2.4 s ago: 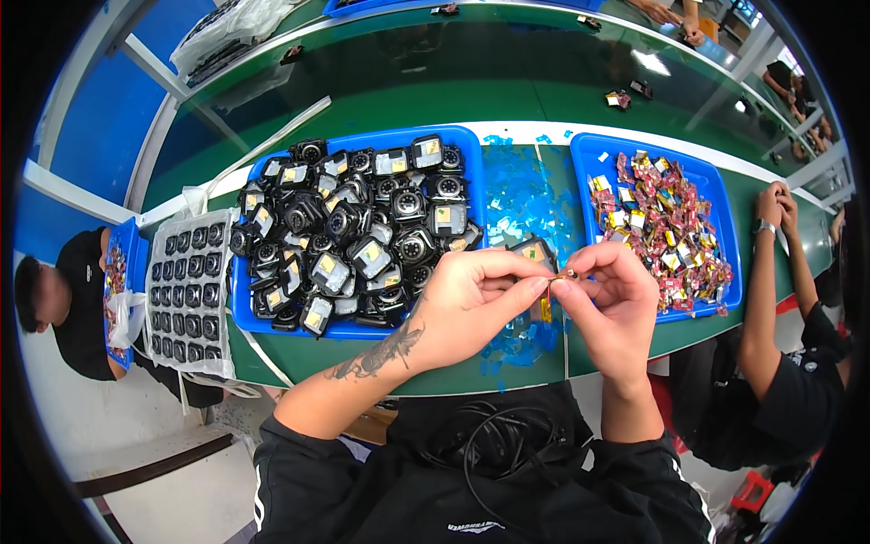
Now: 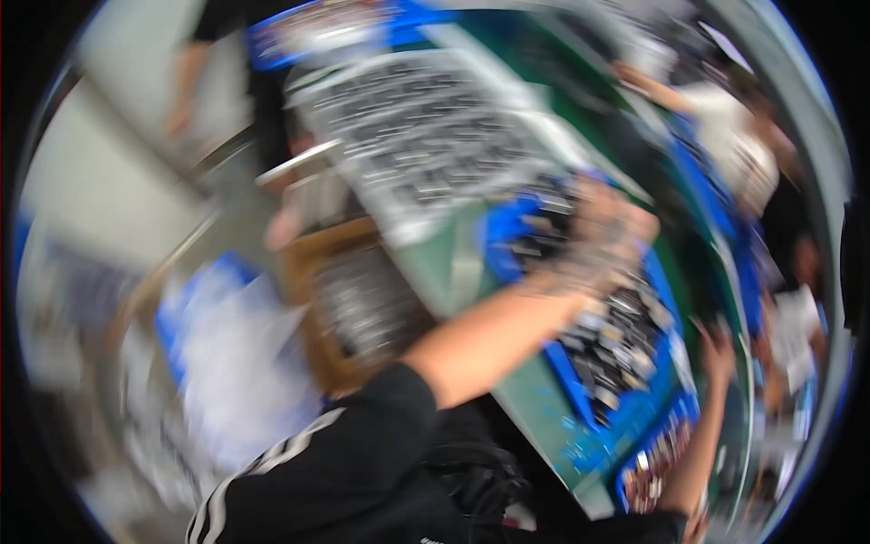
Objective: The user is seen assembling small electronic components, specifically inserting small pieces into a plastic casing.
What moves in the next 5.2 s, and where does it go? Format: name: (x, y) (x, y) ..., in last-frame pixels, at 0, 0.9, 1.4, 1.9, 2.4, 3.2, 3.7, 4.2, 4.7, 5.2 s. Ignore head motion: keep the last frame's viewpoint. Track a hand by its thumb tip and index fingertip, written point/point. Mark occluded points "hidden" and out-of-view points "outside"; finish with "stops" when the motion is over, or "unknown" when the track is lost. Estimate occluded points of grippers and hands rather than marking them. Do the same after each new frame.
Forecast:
black plastic watch casing: hidden (683, 356) (668, 363) (669, 380) (669, 396) (666, 401) (670, 394) (681, 391) (679, 405) (679, 412)
small circuit board with battery: hidden hidden hidden hidden (658, 441) (666, 434) (659, 424) (672, 408) (672, 413) (668, 423)
left hand: (620, 226)/(620, 224) (675, 357)/(683, 346) (668, 372)/(681, 349) (668, 408)/(687, 399) (657, 435)/(664, 420) (641, 429)/(651, 422) (647, 422)/(652, 415) (658, 399)/(686, 378) (648, 410)/(675, 389) (646, 415)/(675, 395)
right hand: (705, 334)/(707, 323) (676, 421)/(678, 424) (666, 437)/(673, 437) (697, 437)/(702, 432) (665, 440)/(675, 432) (653, 435)/(655, 430) (658, 416)/(664, 408) (667, 423)/(675, 416) (661, 415)/(669, 408) (659, 418)/(666, 423)

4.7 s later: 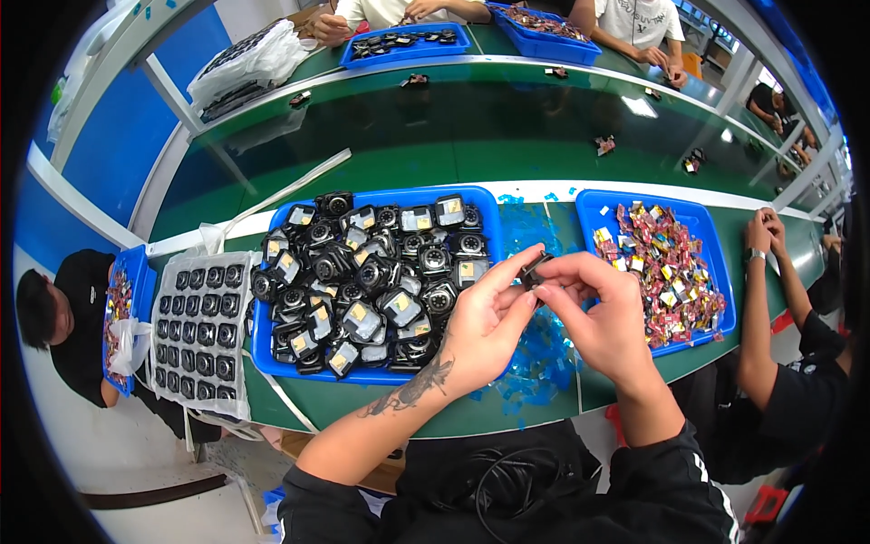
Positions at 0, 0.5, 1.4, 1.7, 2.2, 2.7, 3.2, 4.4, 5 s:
black plastic watch casing: (536, 271) (545, 277) (547, 287) (550, 293) (558, 290) (556, 292) (527, 162) (582, 154) (582, 154)
small circuit board with battery: (536, 290) (544, 304) (568, 315) (564, 315) (555, 306) (547, 303) (516, 156) (575, 149) (575, 149)
left hand: (531, 298)/(536, 244) (533, 306)/(540, 251) (540, 318)/(558, 295) (544, 323)/(551, 307) (552, 325)/(559, 281) (546, 316)/(551, 266) (451, 240)/(435, 200) (494, 269)/(495, 250) (512, 276)/(512, 250)
right hand: (547, 288)/(545, 274) (548, 292)/(562, 286) (580, 311)/(578, 303) (577, 314)/(581, 310) (561, 313)/(579, 286) (556, 309)/(580, 282) (533, 171)/(540, 148) (592, 252)/(597, 241) (634, 239)/(638, 236)

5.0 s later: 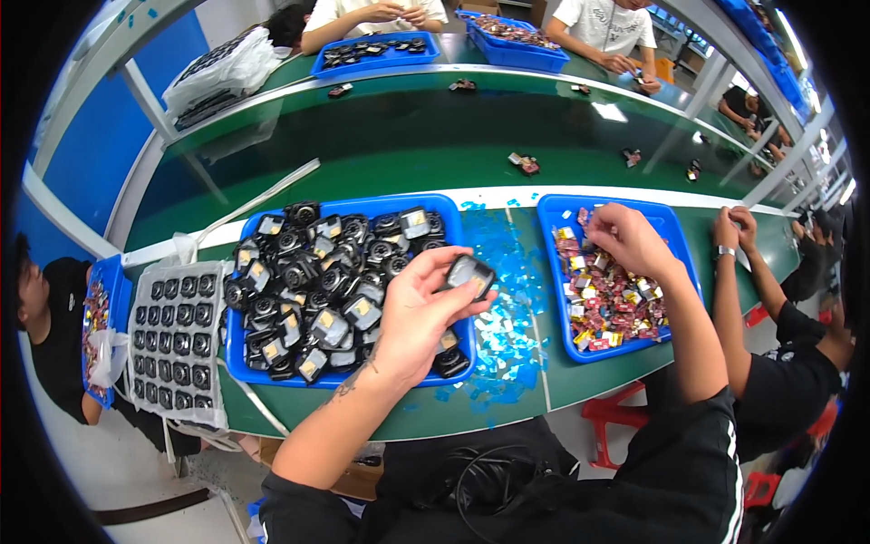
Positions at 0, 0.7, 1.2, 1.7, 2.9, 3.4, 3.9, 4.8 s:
black plastic watch casing: (470, 276) (492, 299) (457, 268) (485, 287) (512, 273) (509, 272) (515, 283) (495, 301)
small circuit board with battery: hidden (521, 313) (486, 267) (497, 303) (511, 294) (505, 295) (507, 317) (519, 303)
left hand: (472, 279)/(472, 253) (521, 331)/(516, 322) (486, 282)/(493, 277) (491, 295)/(496, 260) (500, 301)/(498, 257) (499, 303)/(501, 254) (501, 309)/(509, 263) (508, 321)/(510, 311)
right hand: (597, 241)/(601, 238) (521, 302)/(532, 300) (518, 300)/(523, 294) (531, 291)/(528, 280) (523, 295)/(529, 288) (513, 291)/(516, 281) (515, 288)/(532, 288) (535, 322)/(542, 306)

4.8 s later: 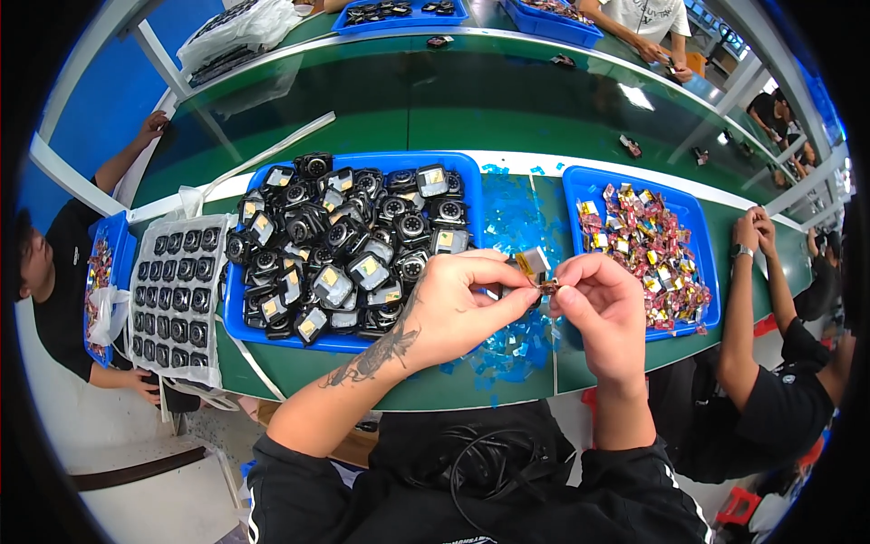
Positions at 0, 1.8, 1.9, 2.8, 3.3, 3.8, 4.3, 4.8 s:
black plastic watch casing: (514, 272) (586, 130) stops
small circuit board with battery: (541, 276) (584, 123) stops
black plastic watch casing: hidden (466, 210) (473, 215) (471, 249) (479, 242) (481, 243) (481, 232) (505, 263)
small circuit board with battery: hidden hidden hidden hidden hidden hidden (573, 291) (548, 293)
left hand: (526, 295)/(529, 284) (459, 242)/(480, 219) (468, 252)/(492, 236) (485, 246)/(481, 231) (495, 250)/(490, 217) (499, 258)/(498, 212) (520, 293)/(529, 251) (535, 310)/(536, 293)
right hand: (555, 299)/(564, 282) (492, 196)/(484, 197) (484, 227)/(470, 228) (594, 220)/(595, 206) (624, 212)/(621, 208) (590, 252)/(596, 244) (589, 292)/(598, 282) (554, 296)/(555, 276)

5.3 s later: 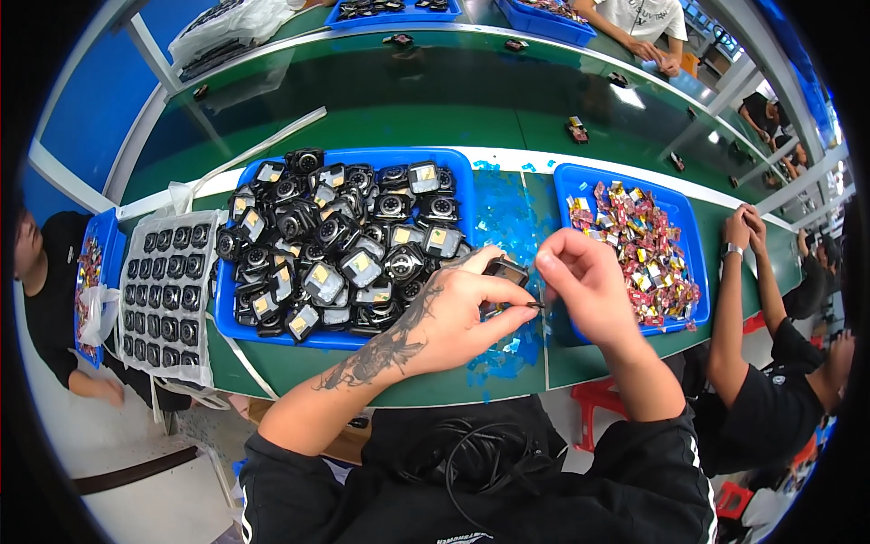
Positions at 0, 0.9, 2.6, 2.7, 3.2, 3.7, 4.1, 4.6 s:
black plastic watch casing: (506, 273) (514, 243) (514, 260) (515, 266) (510, 263) (517, 274) (512, 278) (520, 275)
small circuit board with battery: (534, 306) (512, 269) (536, 285) (535, 290) (535, 286) (543, 302) (538, 291) (535, 275)
left hand: (519, 319)/(522, 306) (505, 278)/(515, 226) (508, 285)/(531, 268) (509, 286)/(531, 271) (510, 286)/(525, 270) (514, 304)/(525, 288) (522, 304)/(518, 296) (522, 301)/(524, 247)
right hand: (528, 272)/(533, 274) (522, 263)/(524, 251) (548, 282)/(545, 264) (547, 281)/(542, 270) (546, 284)/(543, 276) (554, 294)/(549, 280) (547, 296)/(545, 291) (532, 290)/(553, 261)

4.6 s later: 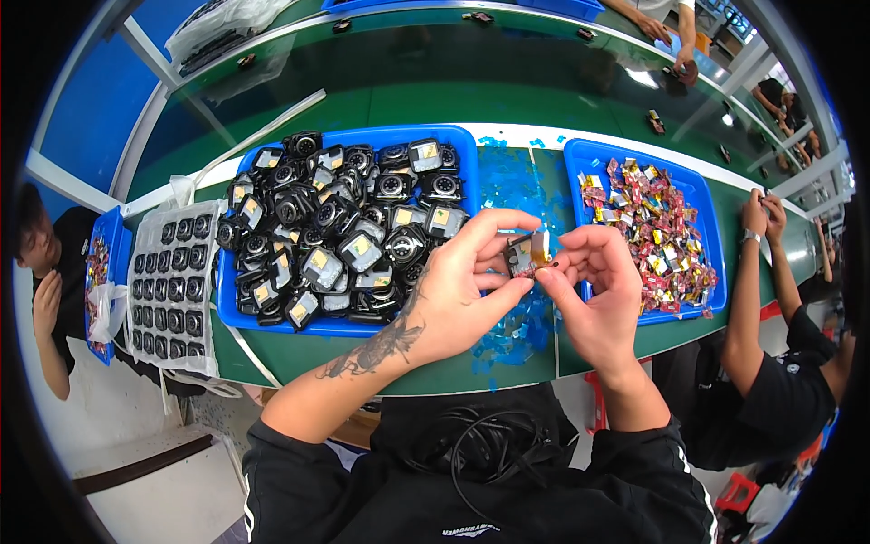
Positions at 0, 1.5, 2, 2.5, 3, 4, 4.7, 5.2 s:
black plastic watch casing: (525, 256) (557, 92) stops
small circuit board with battery: (541, 256) (553, 83) stops
black plastic watch casing: hidden (410, 225) (477, 237) (481, 225) (491, 225) (491, 225) (517, 224) (522, 229)
small circuit board with battery: hidden hidden hidden (605, 198) (543, 274) (536, 266) (518, 251) (521, 269)
left hand: (529, 283)/(531, 225) (415, 231)/(410, 211) (470, 213)/(487, 214) (498, 243)/(504, 197) (531, 291)/(525, 275) (528, 281)/(523, 267) (509, 257)/(522, 199) (515, 264)/(529, 208)
right hand: (541, 272)/(562, 240) (437, 247)/(442, 220) (577, 215)/(580, 203) (612, 203)/(610, 195) (552, 272)/(549, 269) (548, 262)/(544, 247) (526, 252)/(531, 240) (527, 249)/(529, 239)

